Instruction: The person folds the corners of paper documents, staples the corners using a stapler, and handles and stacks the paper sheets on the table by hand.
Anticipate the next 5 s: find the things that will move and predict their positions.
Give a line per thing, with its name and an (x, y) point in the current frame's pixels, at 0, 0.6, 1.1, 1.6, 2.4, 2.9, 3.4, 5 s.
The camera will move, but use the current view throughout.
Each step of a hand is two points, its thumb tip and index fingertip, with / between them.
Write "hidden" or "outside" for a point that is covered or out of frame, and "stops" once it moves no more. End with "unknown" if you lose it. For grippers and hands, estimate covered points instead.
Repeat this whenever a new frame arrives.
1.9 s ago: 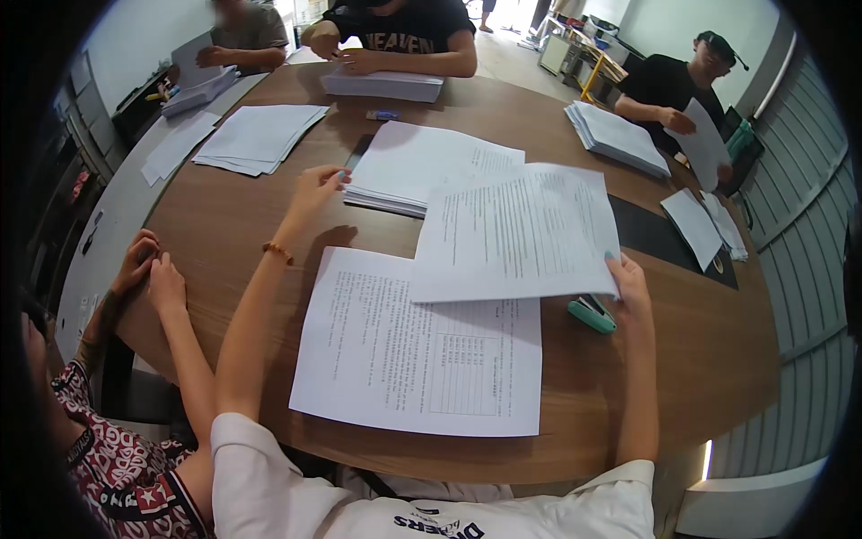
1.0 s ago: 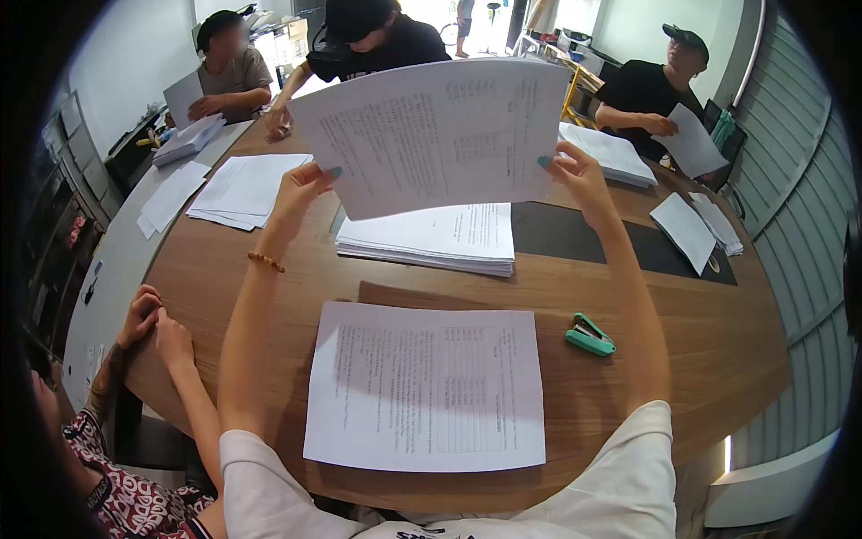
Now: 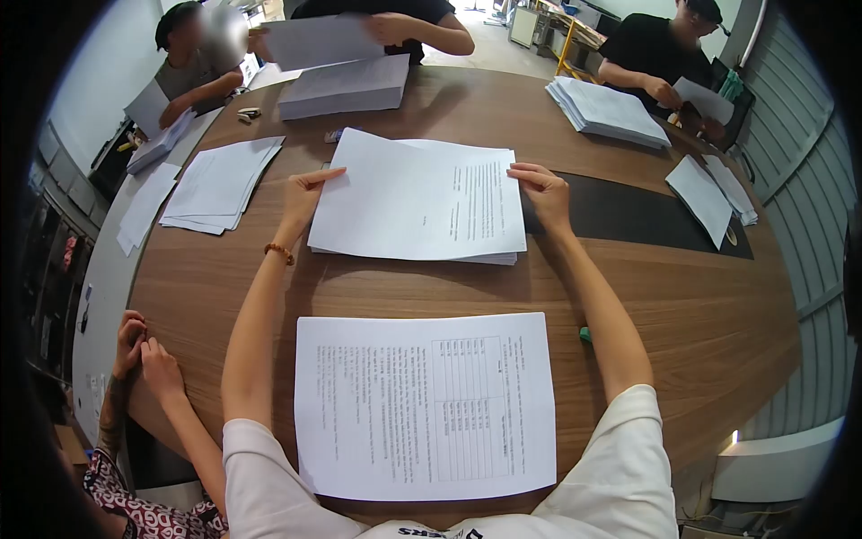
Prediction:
thin stapled paper document: (420, 199) (417, 196) (410, 191) (399, 196) (405, 198) (423, 200) stops
left hand: (333, 184)/(340, 170) (322, 176)/(326, 172) (351, 243)/(348, 182) (395, 259)/(410, 230) (393, 265)/(408, 220) (366, 257)/(373, 216) (369, 249)/(375, 212) (331, 401)/(383, 380)
right hand: (515, 181)/(507, 170) (517, 183)/(518, 173) (492, 135)/(500, 124) (420, 145)/(427, 144) (509, 176)/(505, 162) (514, 262)/(497, 237) (518, 253)/(503, 227) (563, 333)/(543, 314)

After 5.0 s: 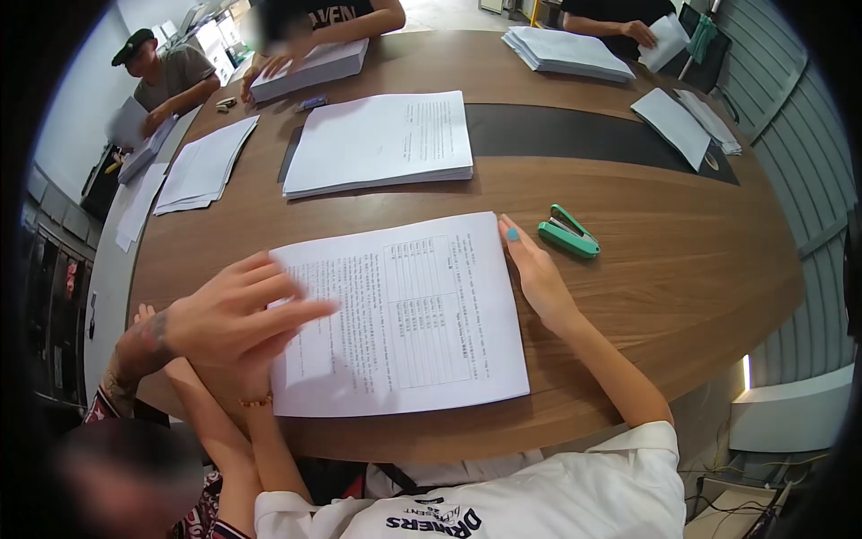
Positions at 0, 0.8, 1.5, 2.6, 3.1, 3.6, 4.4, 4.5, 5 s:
thick stack of printed sheets: (397, 317) (399, 317) (403, 286) (379, 219) (374, 222) (368, 206) (366, 218) (357, 204) (358, 214)
left hand: (285, 300)/(327, 270) (273, 293)/(274, 267) (236, 283)/(252, 257) (249, 276)/(237, 250) (241, 277)/(228, 253) (226, 232)/(222, 216) (235, 277)/(237, 262) (226, 268)/(229, 257) (233, 273)/(232, 260)
right hand: (512, 228)/(499, 222) (510, 234)/(498, 214) (473, 287)/(498, 198) (491, 241)/(498, 198) (476, 241)/(475, 210) (473, 176)/(495, 155) (503, 230)/(505, 207) (493, 227)/(498, 201) (467, 235)/(467, 207)

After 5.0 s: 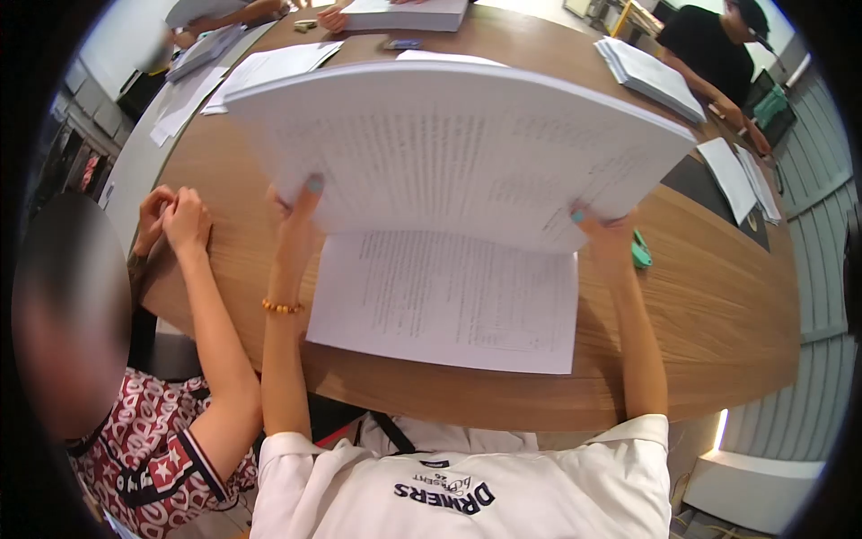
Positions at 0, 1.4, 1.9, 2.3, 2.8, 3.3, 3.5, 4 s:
thick stack of printed sheets: (451, 159) (467, 166) (466, 161) (463, 235) (467, 137) (472, 153) (492, 164) (475, 161)
left hand: (308, 177)/(307, 165) (282, 184)/(248, 167) (329, 170)/(293, 147) (331, 201)/(316, 171) (337, 176)/(304, 152) (340, 195)/(334, 182) (356, 211)/(347, 195) (353, 203)/(350, 191)
right hand: (563, 210)/(569, 185) (595, 168)/(616, 152) (604, 170)/(621, 161) (586, 215)/(577, 204) (571, 188)/(575, 179) (576, 208)/(583, 185) (588, 206)/(596, 188) (587, 213)/(595, 196)

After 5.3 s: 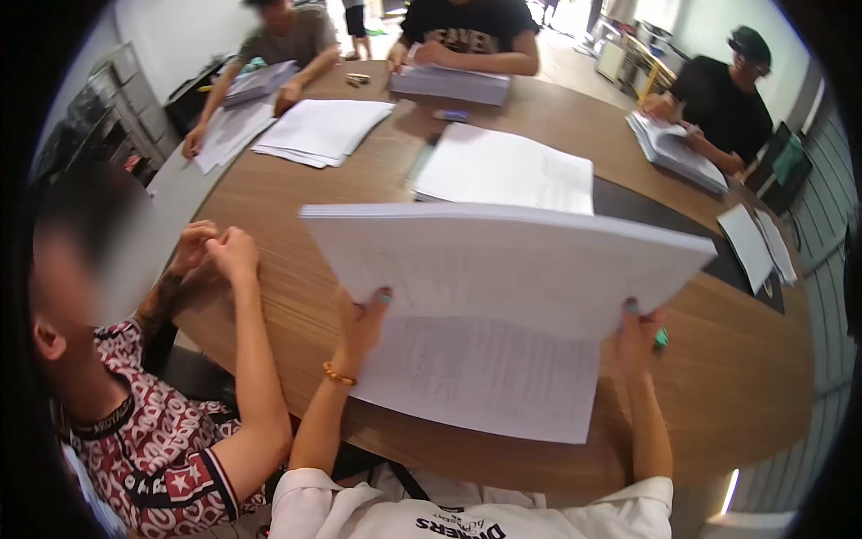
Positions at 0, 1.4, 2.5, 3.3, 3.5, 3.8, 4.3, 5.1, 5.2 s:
thick stack of printed sheets: (501, 267) (495, 296) (484, 345) (480, 354) (480, 354) (480, 354) (469, 358) stops
left hand: (387, 286)/(385, 275) (372, 250)/(382, 243) (381, 306)/(358, 314) (373, 198)/(419, 196) (441, 187)/(446, 183) (587, 295)/(588, 279) (581, 298)/(587, 285) (579, 292)/(590, 281) (579, 292)/(589, 282)
right hand: (622, 299)/(635, 282) (618, 291)/(604, 284) (586, 356)/(604, 366) (641, 252)/(619, 227) (648, 275)/(621, 257) (605, 334)/(607, 311) unknown

